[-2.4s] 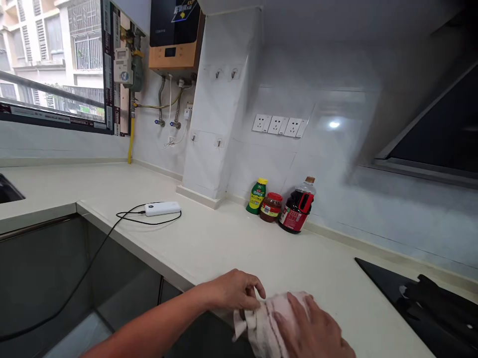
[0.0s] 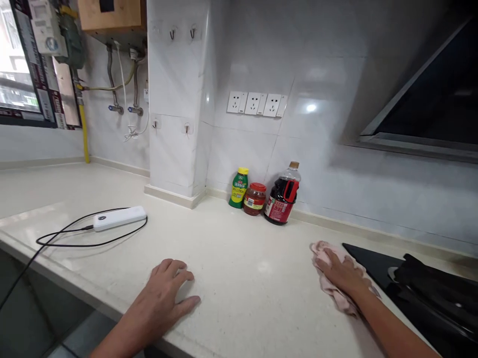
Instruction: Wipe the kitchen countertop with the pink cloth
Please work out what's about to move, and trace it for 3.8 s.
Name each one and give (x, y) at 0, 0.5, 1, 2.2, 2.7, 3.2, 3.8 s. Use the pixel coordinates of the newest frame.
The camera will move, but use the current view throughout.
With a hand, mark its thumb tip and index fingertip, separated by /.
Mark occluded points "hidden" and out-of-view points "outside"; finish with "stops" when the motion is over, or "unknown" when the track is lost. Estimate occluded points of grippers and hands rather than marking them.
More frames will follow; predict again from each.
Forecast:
pink cloth: (338, 275) (205, 270) (331, 282) (294, 269) (362, 328) (239, 325) (234, 321)
left hand: (192, 297)/(194, 283) (191, 287)/(188, 272) (192, 294)/(188, 284) (192, 289)/(191, 265) (192, 292)/(192, 278) (192, 287)/(190, 279) (190, 283)/(192, 278)
right hand: (316, 257)/(325, 251) (191, 269)/(187, 253) (322, 270)/(319, 258) (283, 261)/(286, 245) (359, 343)/(350, 314) (226, 352)/(222, 326) (215, 355)/(216, 323)

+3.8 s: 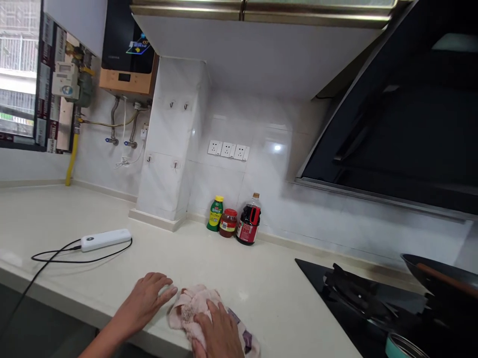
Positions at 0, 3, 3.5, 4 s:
pink cloth: (208, 318) (189, 262) (219, 280) (319, 326)
left hand: (175, 290)/(175, 288) (172, 291)/(173, 272) (175, 296)/(176, 274) (175, 295)/(174, 287)
right hand: (192, 345)/(194, 322) (173, 259)/(179, 247) (214, 279)/(213, 267) (314, 326)/(311, 310)

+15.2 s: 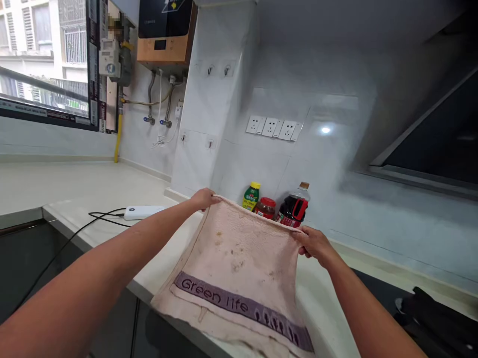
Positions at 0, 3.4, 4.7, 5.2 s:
pink cloth: (240, 273) (251, 300) (117, 261) (130, 268)
left hand: (224, 202)/(214, 204) (296, 350)/(284, 297) (136, 261)/(141, 242) (145, 270)/(150, 255)

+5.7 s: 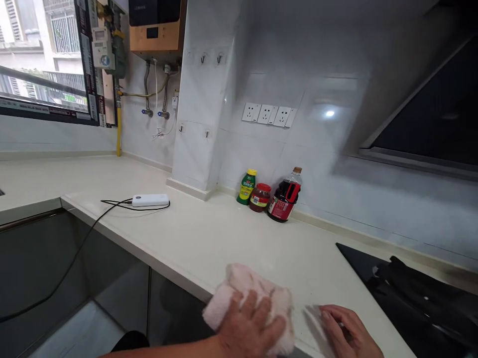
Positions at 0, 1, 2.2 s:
pink cloth: (250, 306) (195, 271) (324, 262)
left hand: outside/(282, 323) (188, 235)/(188, 231) (184, 245)/(187, 236)
right hand: (324, 314)/(321, 315) (180, 289)/(186, 256) (310, 246)/(323, 249)

